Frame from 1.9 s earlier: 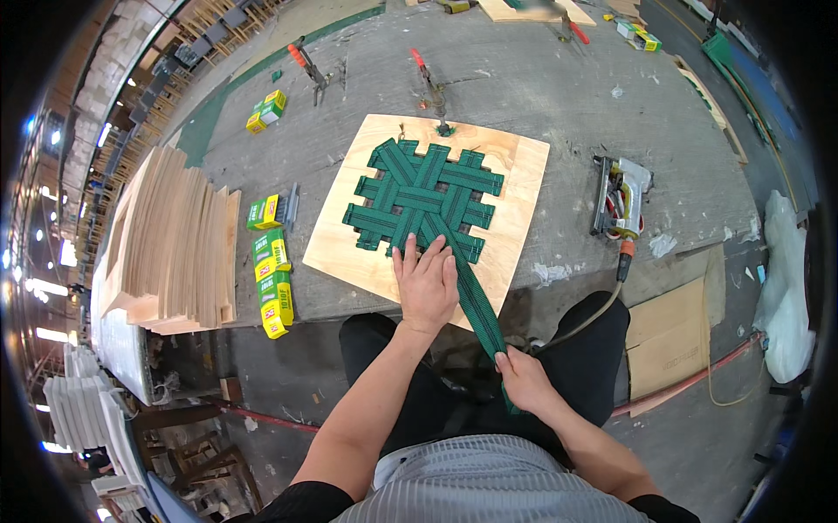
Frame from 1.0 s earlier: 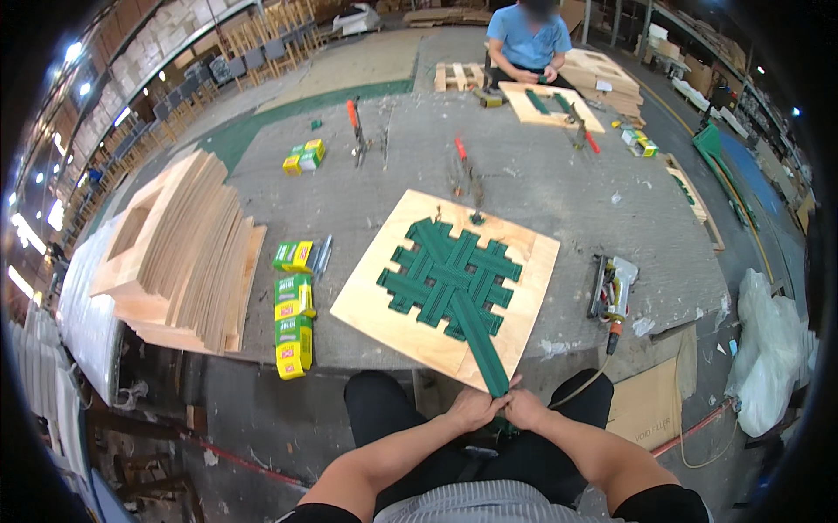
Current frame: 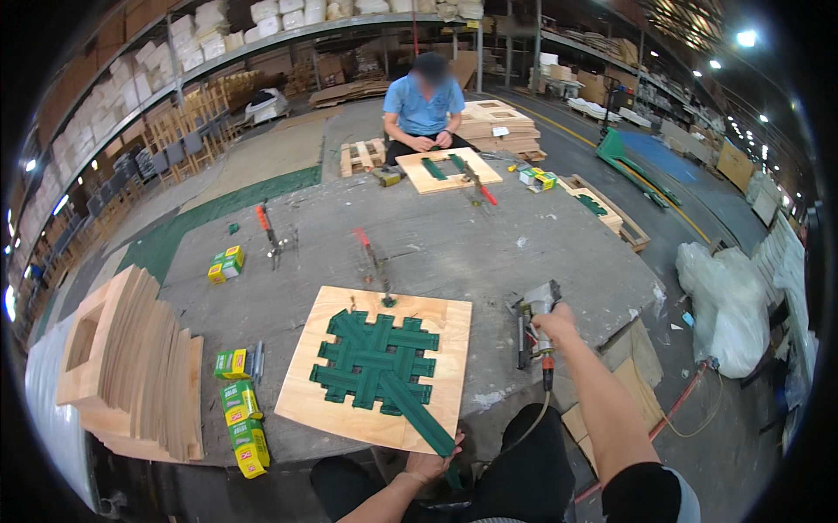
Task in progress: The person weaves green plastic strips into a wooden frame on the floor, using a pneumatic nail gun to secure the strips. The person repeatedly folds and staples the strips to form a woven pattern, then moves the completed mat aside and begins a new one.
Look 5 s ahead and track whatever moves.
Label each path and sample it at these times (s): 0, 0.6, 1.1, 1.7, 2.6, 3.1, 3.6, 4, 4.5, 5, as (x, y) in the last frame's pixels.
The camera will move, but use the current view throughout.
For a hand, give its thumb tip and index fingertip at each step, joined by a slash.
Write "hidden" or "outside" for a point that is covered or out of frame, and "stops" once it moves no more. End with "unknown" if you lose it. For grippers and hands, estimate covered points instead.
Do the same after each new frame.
long green webbing strap: (426, 424) (437, 428) (433, 430) (425, 409) (391, 428) (394, 429) (395, 428) (386, 435) (375, 436) (378, 438)
pneumatic staple gun: (537, 323) (439, 412) (422, 419) (431, 427) (438, 413) (423, 415) (417, 422) (488, 396) (493, 350) (505, 346)
left hand: (461, 446)/(466, 432) (461, 444)/(460, 429) (460, 447)/(460, 435) (468, 455)/(466, 441) (390, 364)/(402, 378) (391, 365)/(402, 377) (391, 363)/(403, 377) (384, 365)/(394, 380) (375, 367)/(384, 382) (378, 367)/(385, 383)
right hand: (531, 318)/(546, 316) (445, 416)/(447, 409) (429, 423)/(433, 411) (432, 429)/(438, 418) (431, 417)/(440, 409) (424, 426)/(430, 403) (417, 433)/(423, 416) (486, 366)/(491, 368) (487, 331)/(505, 347) (531, 350)/(537, 331)

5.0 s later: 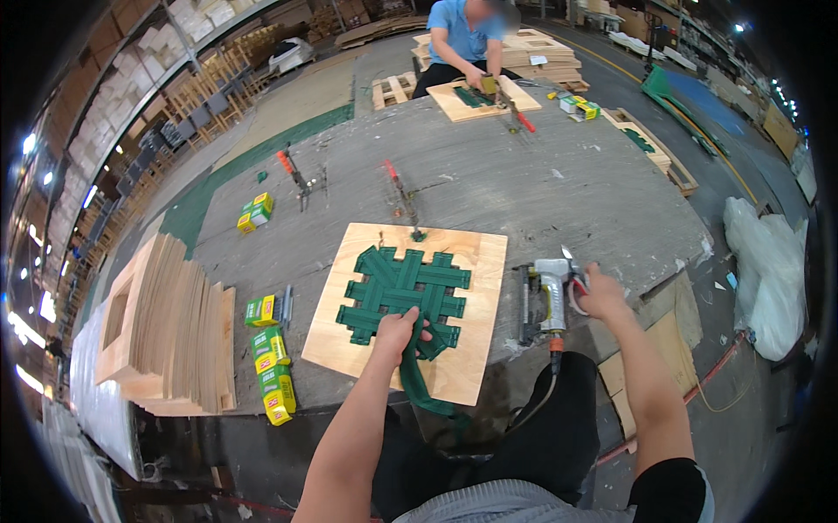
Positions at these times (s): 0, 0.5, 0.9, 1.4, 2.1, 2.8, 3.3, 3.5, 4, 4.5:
long green webbing strap: (414, 380) (420, 385) (416, 381) (415, 384) (402, 372) (396, 358) (406, 361) (414, 350) (418, 352) (444, 419)
red and white handled scissors: (575, 276) (534, 328) (486, 339) (469, 344) (605, 260) stops
toggle clamp with red handle: (402, 196) (402, 196) (402, 196) (402, 196) (402, 196) (402, 196) (412, 201) (421, 167) (396, 170) (396, 170)
left hand: (417, 305)/(425, 322) (423, 307)/(430, 329) (428, 325)/(437, 337) (429, 325)/(438, 336) (392, 329)/(394, 312) (381, 292)/(372, 289) (391, 301)/(385, 300) (401, 284)/(396, 282) (396, 280)/(391, 276) (441, 410)/(448, 402)
right hand: (582, 294)/(590, 273) (530, 341)/(533, 310) (493, 351)/(484, 327) (479, 352)/(468, 336) (607, 261)/(616, 251) (546, 232)/(554, 218) (386, 177)/(393, 176) (395, 131)/(402, 134) (516, 289)/(517, 291) (499, 404)/(494, 406)

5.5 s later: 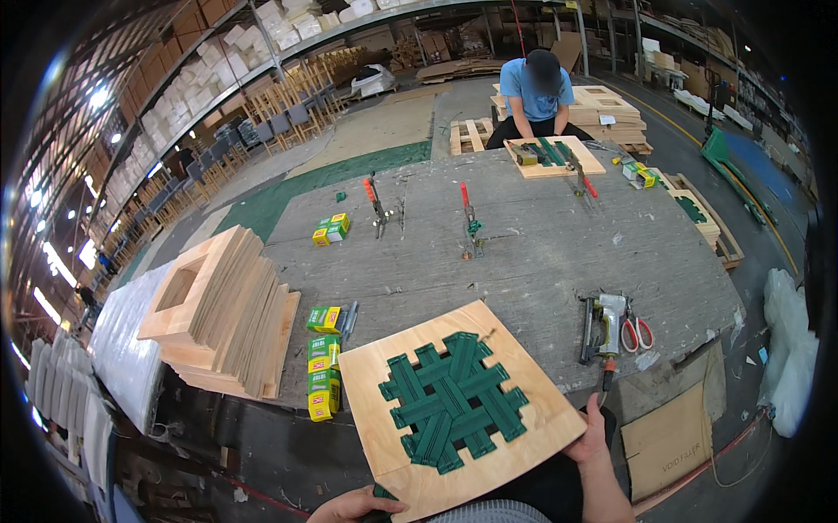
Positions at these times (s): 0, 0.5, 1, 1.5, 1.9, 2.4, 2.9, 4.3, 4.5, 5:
wooden seat frame with woven green webbing: (453, 403) (460, 364) (474, 348) (469, 347) (472, 349) stops
long green webbing strap: (384, 497) (355, 457) (451, 462) (443, 392) (444, 395) (447, 387) (443, 394) (460, 416) (468, 419) (501, 425)
toggle clamp with red handle: (469, 222) (469, 222) (469, 222) (469, 222) (469, 222) (486, 252) (471, 241) stops
left hand: (404, 503)/(406, 500) (368, 443)/(373, 435) (451, 445)/(470, 444) (438, 317)/(434, 299) (439, 334)/(436, 315) (446, 339)/(446, 316) (439, 337)/(432, 313) (433, 380)/(447, 378) (437, 383)/(440, 378) (448, 376)/(444, 372)
right hand: (596, 392)/(550, 398) (553, 426)/(548, 406) (526, 418)/(528, 402) (553, 406)/(558, 405) (458, 200)/(463, 179) (455, 206)/(466, 202) (521, 260)/(521, 252) (471, 451)/(473, 437) (491, 449)/(492, 441) (525, 461)/(528, 451)

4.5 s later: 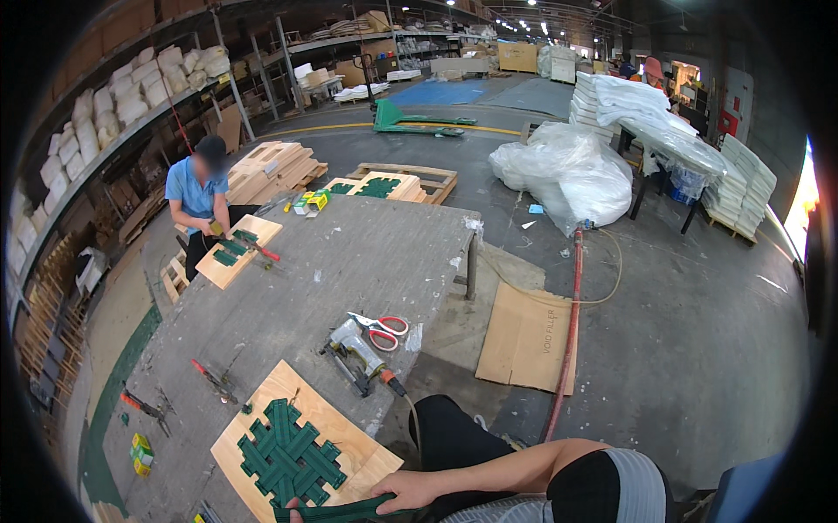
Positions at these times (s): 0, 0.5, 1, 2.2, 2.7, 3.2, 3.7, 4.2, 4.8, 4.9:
long green webbing strap: (340, 511) (365, 491) (370, 467) (336, 464) (340, 453) (346, 452) (355, 463) (335, 475) (365, 454) (369, 453)
left hand: (293, 511)/(293, 504) (295, 498)/(292, 497) (292, 462)/(284, 462) (269, 460)/(273, 460) (275, 462)/(279, 461) (273, 457)/(275, 458) (272, 457)/(274, 458) (232, 451)/(233, 448) (254, 453)/(251, 448) (252, 453)/(252, 447)
right hand: (377, 513)/(374, 506) (410, 494)/(406, 484) (427, 466)/(409, 448) (288, 458)/(294, 465) (280, 448)/(285, 461) (276, 451)/(285, 462) (292, 463)/(290, 472) (361, 492)/(359, 470) (410, 455)/(399, 438) (420, 452)/(408, 434)

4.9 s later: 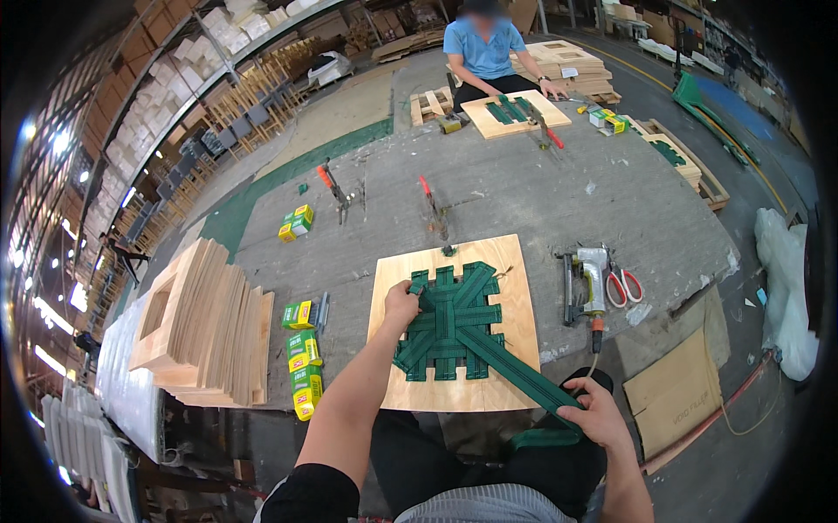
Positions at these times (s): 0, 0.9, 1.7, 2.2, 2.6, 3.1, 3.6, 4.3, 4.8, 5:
long green webbing strap: (520, 374) (516, 381) (497, 362) (498, 364) (505, 365) (504, 367) (506, 363) (517, 372) (513, 371) (510, 366)
left hand: (418, 289)/(421, 284) (418, 275)/(415, 287) (420, 296)/(425, 301) (422, 299)/(429, 307) (423, 302)/(431, 309) (430, 312)/(424, 307) (403, 303)/(398, 293) (427, 301)/(416, 285) (422, 304)/(411, 289) (419, 302)/(408, 287)
right hand: (559, 412)/(565, 389) (577, 439)/(579, 423) (432, 296)/(434, 289) (436, 296)/(436, 291) (437, 303)/(432, 298) (437, 302)/(433, 297) (422, 284)/(423, 282) (418, 277)/(421, 267) (603, 286)/(619, 288) (597, 286)/(615, 283)

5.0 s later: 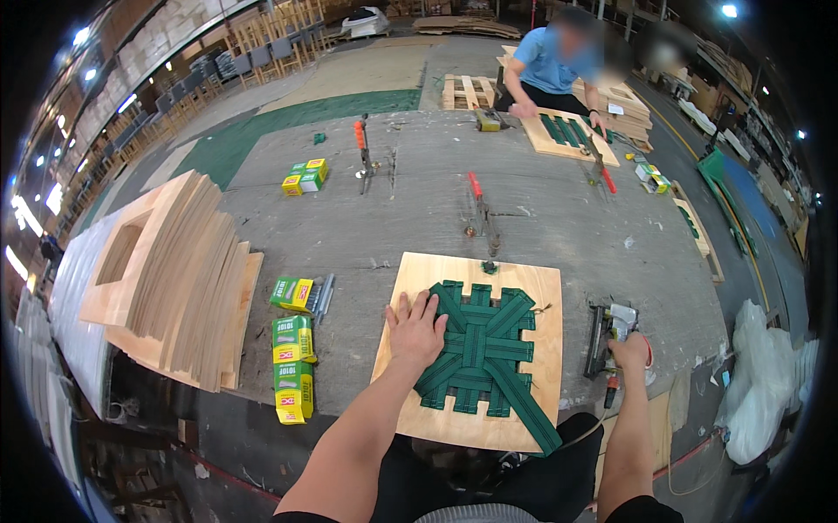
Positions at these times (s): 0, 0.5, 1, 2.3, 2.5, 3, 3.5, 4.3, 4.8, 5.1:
wooden seat frame with woven green webbing: (474, 348) (474, 348) (474, 348) (474, 348) (474, 348) (474, 348) (474, 348) (466, 346) (464, 332) (458, 331)
long green webbing strap: (524, 405) (523, 408) (524, 407) (526, 410) (524, 408) (527, 407) (524, 408) (519, 407) (506, 397) (501, 402)
pneumatic staple gun: (611, 337) (564, 278) (460, 295) (451, 302) (449, 301) (468, 293) (588, 331) (595, 351) stops
left hand: (442, 316)/(430, 294) (444, 318)/(431, 295) (448, 318)/(436, 296) (438, 324)/(435, 306) (437, 325)/(435, 306) (439, 324)/(438, 306) (432, 321)/(432, 306) (435, 397)/(429, 380) (423, 369)/(418, 353) (418, 375)/(415, 364)
right hand: (610, 340)/(625, 342) (560, 268)/(563, 263) (445, 294)/(452, 293) (438, 306)/(441, 299) (438, 306)/(442, 298) (448, 295)/(455, 286) (582, 307)/(581, 312) (535, 435)/(545, 425) (515, 423)/(526, 417) (515, 439)/(520, 445)

